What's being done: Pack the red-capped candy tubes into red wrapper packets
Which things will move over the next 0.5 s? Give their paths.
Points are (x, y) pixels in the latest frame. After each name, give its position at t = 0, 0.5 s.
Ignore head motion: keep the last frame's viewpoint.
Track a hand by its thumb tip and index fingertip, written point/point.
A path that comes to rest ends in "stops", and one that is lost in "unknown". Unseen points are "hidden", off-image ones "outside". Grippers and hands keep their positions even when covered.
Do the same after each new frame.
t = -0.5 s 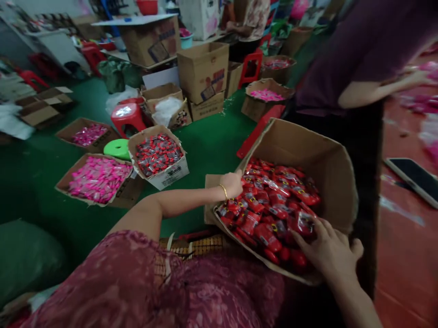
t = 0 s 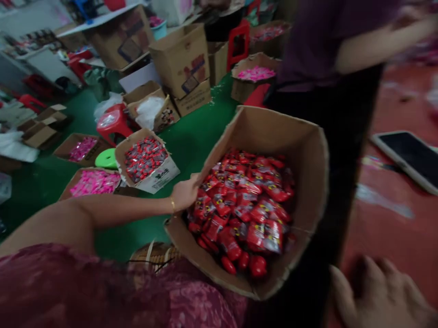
open cardboard box of red packets: (250, 199) (237, 188)
left hand: (197, 187)/(200, 175) (199, 184)/(189, 181)

